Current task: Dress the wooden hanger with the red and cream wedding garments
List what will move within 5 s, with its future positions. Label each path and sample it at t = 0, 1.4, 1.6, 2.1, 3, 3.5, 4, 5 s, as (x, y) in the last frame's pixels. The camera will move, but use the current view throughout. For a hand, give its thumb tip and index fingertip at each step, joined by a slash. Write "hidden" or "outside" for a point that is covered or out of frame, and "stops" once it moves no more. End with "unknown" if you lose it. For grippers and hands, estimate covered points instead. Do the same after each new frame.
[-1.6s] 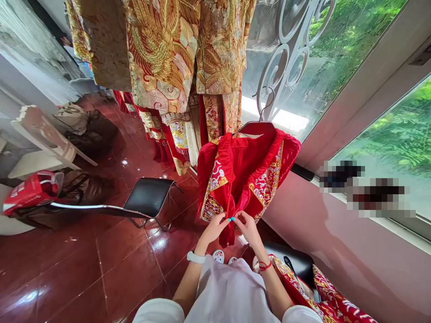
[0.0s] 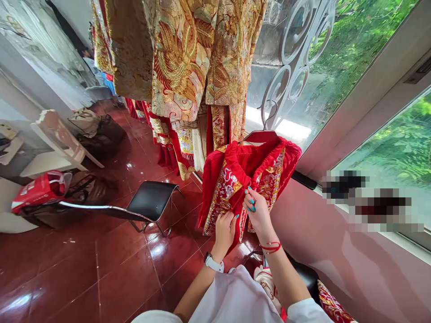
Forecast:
left hand: (232, 216)/(237, 220) (240, 206)/(242, 204) (239, 208)/(244, 206) (225, 189)/(227, 189) (217, 149)/(214, 145) (209, 169)/(210, 152) (234, 146)/(232, 142) (234, 147)/(233, 143)
right hand: (246, 188)/(251, 198) (244, 199)/(248, 210) (248, 190)/(255, 202) (270, 174)/(273, 175) (308, 136)/(298, 134) (299, 153)/(290, 150) (287, 166)/(294, 151) (292, 157)/(305, 149)

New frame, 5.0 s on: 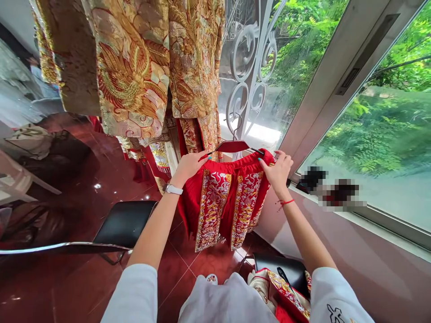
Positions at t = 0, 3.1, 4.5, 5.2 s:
red embroidered skirt with drawstring: (228, 196) (245, 191) (225, 191) (225, 193)
right hand: (263, 161)/(274, 152) (296, 151)/(284, 133) (233, 194)/(228, 188) (235, 195)/(233, 200)

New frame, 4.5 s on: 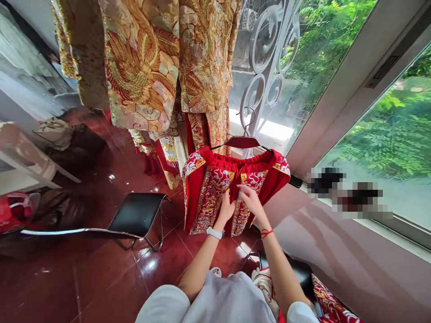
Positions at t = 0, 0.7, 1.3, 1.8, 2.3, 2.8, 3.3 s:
red embroidered skirt with drawstring: (234, 188) (235, 191) (229, 196) (226, 200) (229, 197) stops
left hand: (236, 200)/(233, 189) (232, 226)/(231, 237) (204, 289)/(200, 308) (179, 210)/(182, 205) (221, 162)/(218, 169) (219, 163)/(219, 152) (220, 161)/(214, 163)
right hand: (242, 193)/(238, 186) (245, 194)/(242, 199) unknown

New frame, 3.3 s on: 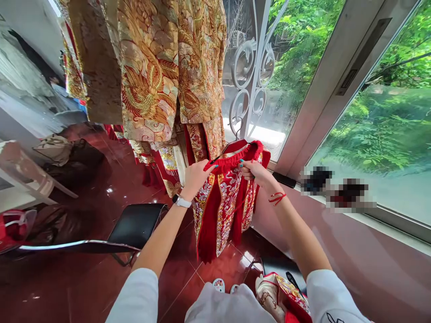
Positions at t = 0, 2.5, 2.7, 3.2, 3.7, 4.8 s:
left hand: (214, 165)/(209, 168) (226, 193)/(223, 203) (223, 193)/(220, 204) (223, 190)/(219, 202) (221, 194)/(218, 207) (225, 194)/(221, 206)
right hand: (234, 167)/(243, 170) (216, 175)/(217, 178) (262, 181)/(270, 172) (288, 168)/(276, 164) (275, 184)/(288, 166) (275, 170)/(271, 167)

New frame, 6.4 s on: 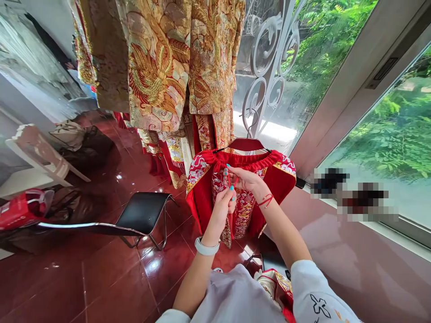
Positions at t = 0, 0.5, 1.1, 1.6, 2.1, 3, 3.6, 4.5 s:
left hand: (237, 186)/(232, 198) (236, 185)/(230, 177) (235, 173)/(230, 182) (238, 180)/(231, 188) (236, 183)/(238, 193) (237, 169)/(246, 171) (170, 191)/(169, 184) (135, 180)/(124, 180)
right hand: (223, 165)/(225, 171) (221, 165)/(224, 168) (233, 172)/(233, 174) (234, 173)/(225, 168) (236, 175)/(228, 164) (247, 175)/(235, 178) (267, 183)/(260, 189) (274, 148)/(267, 158)

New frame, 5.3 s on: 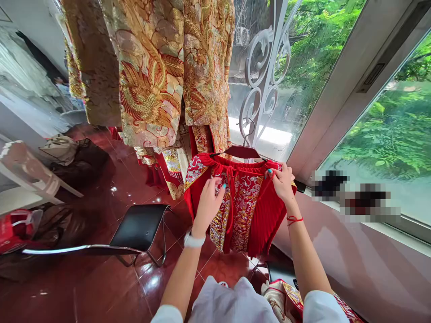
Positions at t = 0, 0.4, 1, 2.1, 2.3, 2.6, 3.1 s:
left hand: (224, 188)/(224, 181) (231, 175)/(231, 183) (248, 177)/(244, 185) (221, 172)/(222, 178) (227, 180)/(233, 172) (234, 179)/(240, 168) (238, 179)/(242, 178)
right hand: (270, 169)/(264, 178) (269, 173)/(264, 181) (272, 187)/(263, 180) (264, 180)/(255, 181) (259, 177)/(257, 178) (236, 172)/(235, 177) (241, 175)/(237, 180)

